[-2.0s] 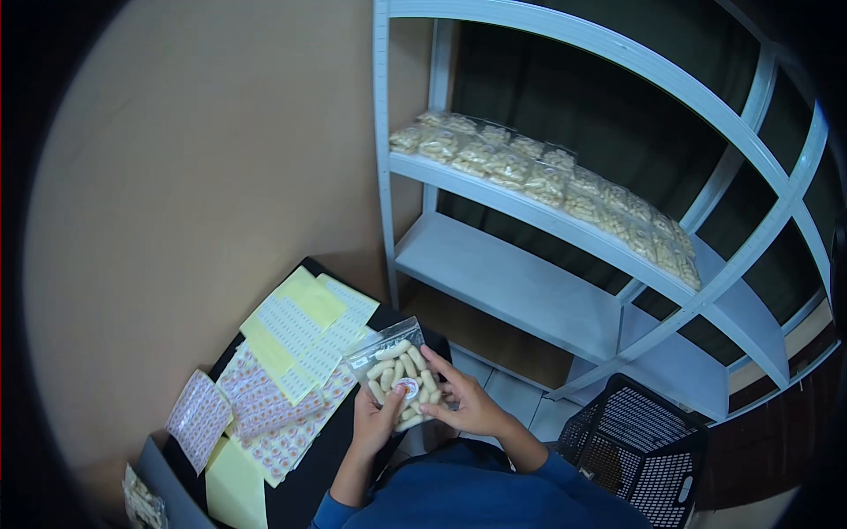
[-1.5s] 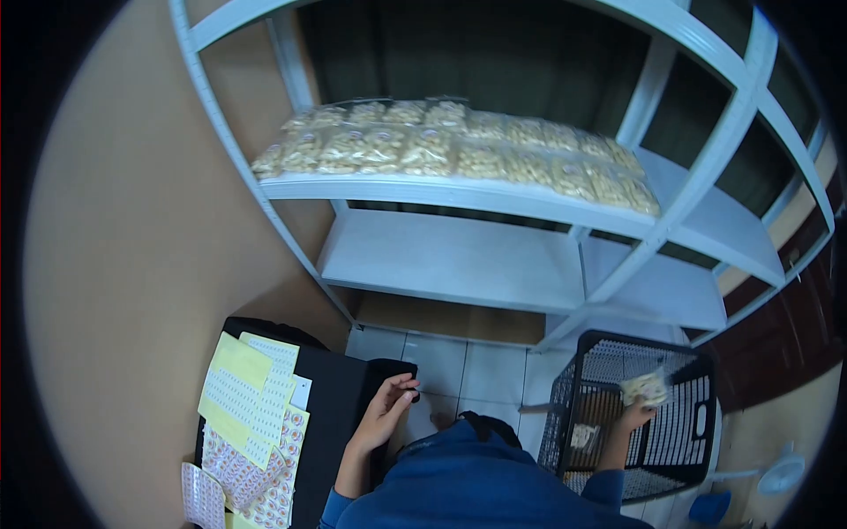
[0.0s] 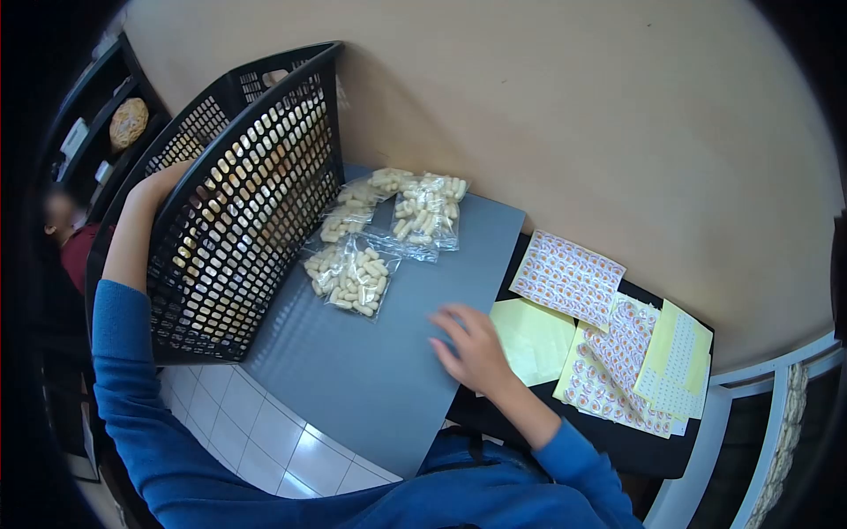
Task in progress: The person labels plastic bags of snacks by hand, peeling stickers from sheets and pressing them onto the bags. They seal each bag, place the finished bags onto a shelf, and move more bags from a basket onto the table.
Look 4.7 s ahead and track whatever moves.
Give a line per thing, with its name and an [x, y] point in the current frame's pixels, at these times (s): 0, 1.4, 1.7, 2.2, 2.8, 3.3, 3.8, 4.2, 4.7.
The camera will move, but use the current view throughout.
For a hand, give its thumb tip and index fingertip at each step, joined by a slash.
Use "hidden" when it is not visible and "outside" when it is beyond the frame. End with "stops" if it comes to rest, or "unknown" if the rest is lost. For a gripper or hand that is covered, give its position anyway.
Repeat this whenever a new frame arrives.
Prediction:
clear zip bag of snacks: [361, 279] [473, 342] [507, 344] [507, 343] [506, 343] [505, 345] [516, 336] [518, 333] [527, 341]
left hand: [206, 190]/[215, 179] [471, 318]/[473, 311] [515, 320]/[512, 308] [515, 314]/[511, 306] [521, 317]/[513, 273] [525, 316]/[502, 256] [546, 306]/[518, 207] [545, 307]/[515, 209] [552, 306]/[520, 212]
right hand: [436, 345]/[436, 319] [512, 328]/[513, 321] [533, 318]/[538, 311] [532, 317]/[541, 310] [532, 316]/[540, 313] [538, 320]/[543, 311] [559, 311]/[566, 305] [573, 308]/[575, 301] [590, 311]/[593, 305]

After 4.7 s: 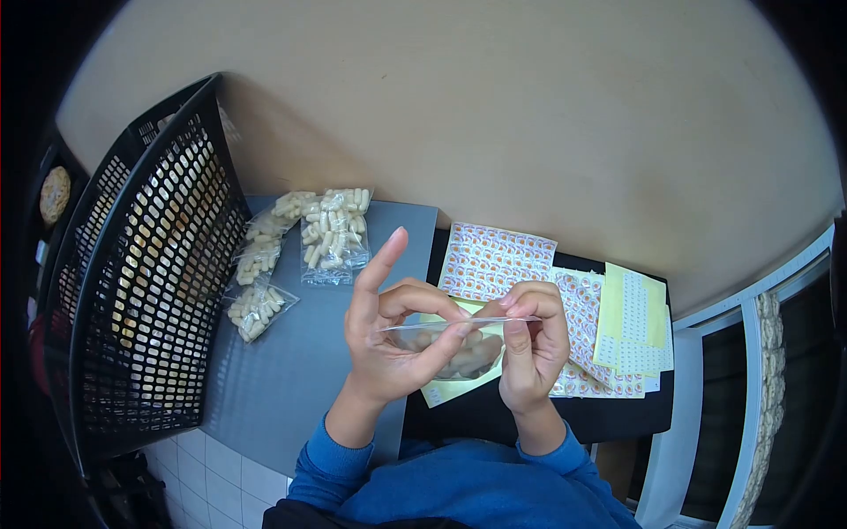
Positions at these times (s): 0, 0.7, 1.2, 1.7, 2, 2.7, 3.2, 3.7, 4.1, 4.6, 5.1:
clear zip bag of snacks: [458, 349] [454, 346] [478, 348] [500, 350] [528, 380] [360, 428] [484, 472] [519, 455] [521, 430] [472, 430] [551, 352]
nearly empty yellow label sheet: [457, 381] [457, 381] [457, 381] [457, 381] [457, 381] [460, 349] [491, 382] [523, 378] [535, 324] [511, 341] [511, 341]
small white label: hidden hidden hidden hidden hidden hidden hidden hidden [630, 374] [612, 367] [629, 356]
left hand: [462, 322]/[397, 229] [471, 331]/[402, 227] [464, 329]/[401, 228] [455, 328]/[425, 238] [524, 385]/[520, 311] [341, 354]/[377, 383] [500, 428]/[509, 401] [529, 386]/[537, 394] [522, 353]/[528, 365] [468, 387]/[494, 409] [530, 321]/[541, 320]
right hand: [507, 319]/[510, 310] [476, 335]/[488, 331] [500, 333]/[511, 334] [533, 330]/[542, 333] [562, 365]/[566, 363] [443, 410]/[444, 383] [544, 401]/[549, 389] [563, 407]/[571, 398] [631, 375]/[635, 372] [617, 372]/[617, 368] [628, 358]/[632, 352]

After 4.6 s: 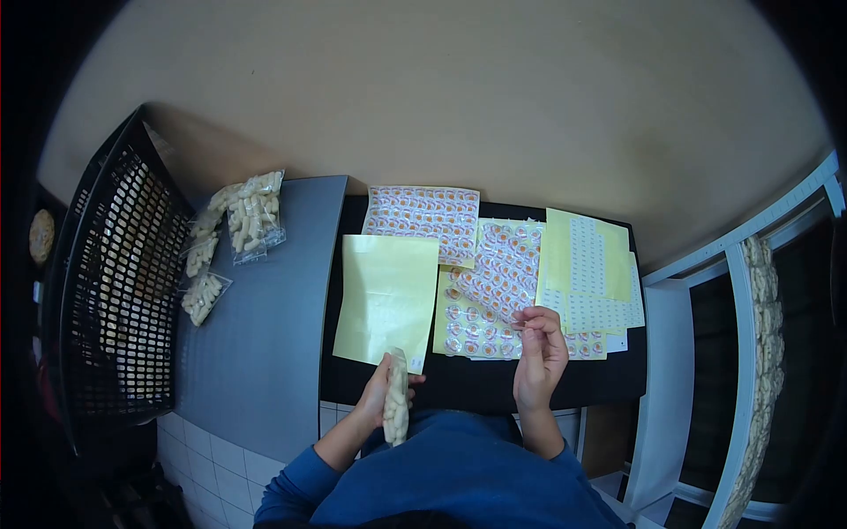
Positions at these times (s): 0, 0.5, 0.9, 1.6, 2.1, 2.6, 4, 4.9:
clear zip bag of snacks: [396, 397] [429, 309] [468, 285] [463, 275] [392, 303] [426, 380] [459, 383] [459, 383]
full sheet of round stickers: [422, 222] [422, 222] [422, 222] [422, 222] [422, 222] [422, 222] [436, 213] [593, 242]
curled sheet of round stickers: [500, 271] [500, 271] [500, 271] [500, 271] [500, 271] [500, 271] [491, 312] [486, 219]
small white label: [517, 325] [523, 312] [448, 271] [435, 272] [380, 267] [449, 365] hidden hidden
left hand: [385, 352]/[419, 374] [396, 275]/[416, 274] [431, 274]/[455, 253] [430, 278]/[452, 257] [367, 262]/[381, 266] [460, 334]/[459, 352] [482, 332]/[491, 316] [515, 254]/[513, 241]
right hand: [525, 332]/[525, 327] [523, 314]/[526, 306] [458, 275]/[464, 267] [441, 271]/[453, 261] [538, 300]/[548, 291] [514, 328]/[516, 316] [483, 233]/[491, 215] [624, 325]/[627, 309]

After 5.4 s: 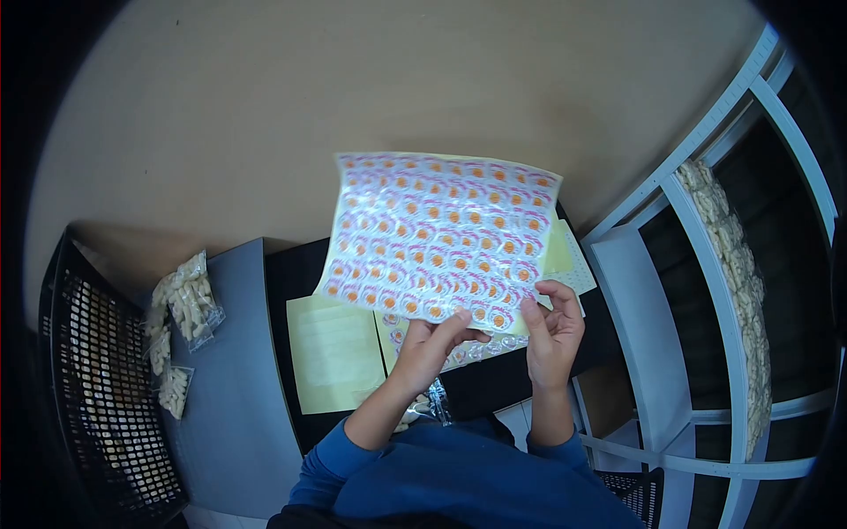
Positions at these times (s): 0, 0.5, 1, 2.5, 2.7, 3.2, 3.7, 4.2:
clear zip bag of snacks: [423, 405] [423, 405] [423, 405] [423, 405] [423, 405] [423, 405] [423, 405] [405, 412]
full sheet of round stickers: [439, 241] [385, 244] [364, 255] [383, 235] [386, 236] [387, 238] [377, 259] [377, 261]
round logo sticker: [499, 317] [463, 336] [449, 341] [461, 357] [463, 361] [484, 390] [472, 378] [495, 342]
left hand: [462, 315]/[473, 292] [430, 335]/[432, 306] [422, 330]/[422, 306] [426, 320]/[423, 294] [427, 320]/[424, 294] [422, 308]/[418, 285] [421, 294]/[427, 311] [388, 430]/[380, 395]
right hand: [527, 306]/[535, 285] [471, 335]/[464, 311] [458, 343]/[446, 331] [469, 362]/[468, 363] [470, 368]/[470, 370] [488, 391]/[491, 397] [476, 380]/[482, 376] [494, 346]/[495, 326]

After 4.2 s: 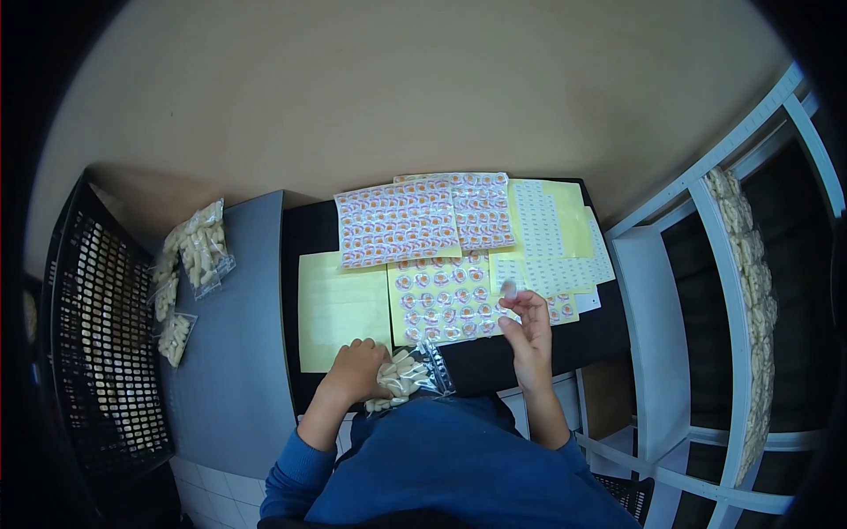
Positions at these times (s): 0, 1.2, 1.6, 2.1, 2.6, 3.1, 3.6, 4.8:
clear zip bag of snacks: [406, 377] [370, 386] [346, 406] [328, 399] [553, 423] [658, 408] outside hidden
round logo sticker: [508, 315] [433, 345] [432, 344] [439, 320] [480, 337] [559, 384] hidden hidden
small white label: hidden hidden hidden [423, 243] [462, 261] [571, 321] hidden hidden
left hand: [386, 397]/[383, 360] [415, 293]/[441, 326] [417, 303]/[439, 333] [448, 332]/[444, 280] [473, 322]/[478, 296] [557, 399]/[568, 344] [385, 362]/[378, 330] [203, 309]/[194, 296]
right hand: [507, 319]/[510, 298] [442, 333]/[436, 334] [441, 337]/[434, 330] [455, 302]/[499, 240] [498, 344]/[576, 288] [566, 382]/[610, 342] outside [427, 339]/[425, 328]

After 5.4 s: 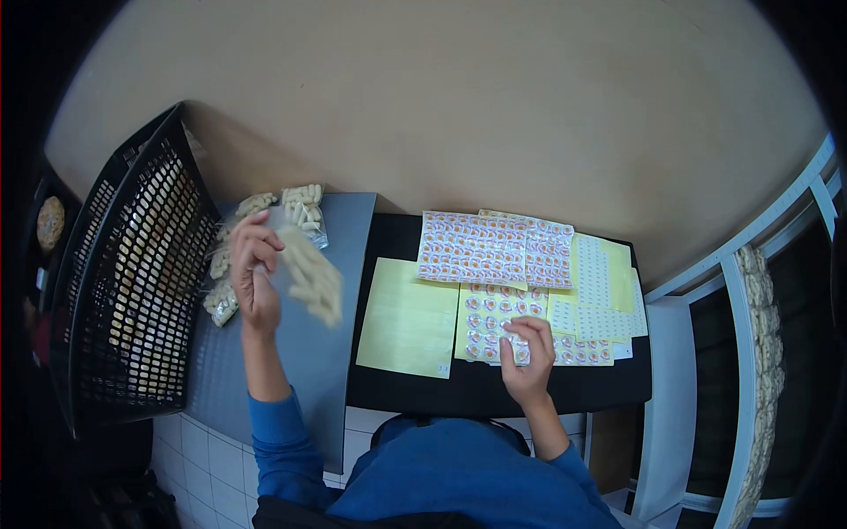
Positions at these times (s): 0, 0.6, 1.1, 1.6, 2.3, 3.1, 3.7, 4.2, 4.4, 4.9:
clear zip bag of snacks: [306, 268] [482, 317] [475, 323] [465, 323] [460, 316] [455, 312] [448, 298] [464, 303] [483, 323] [493, 373]
left hand: [270, 251]/[275, 267] [483, 290]/[477, 261] [482, 304]/[461, 259] [471, 301]/[447, 249] [460, 289]/[427, 233] [459, 285]/[423, 224] [457, 286]/[428, 232] [456, 288]/[439, 237] [456, 323]/[439, 266] [427, 420]/[417, 377]
right hand: [504, 341]/[505, 329] [500, 297]/[501, 288] [493, 303]/[499, 295] [480, 302]/[488, 295] [492, 286]/[494, 280] [497, 285]/[493, 279] [472, 283]/[478, 286] [486, 289]/[489, 291] [509, 309]/[510, 307] [508, 351]/[515, 332]

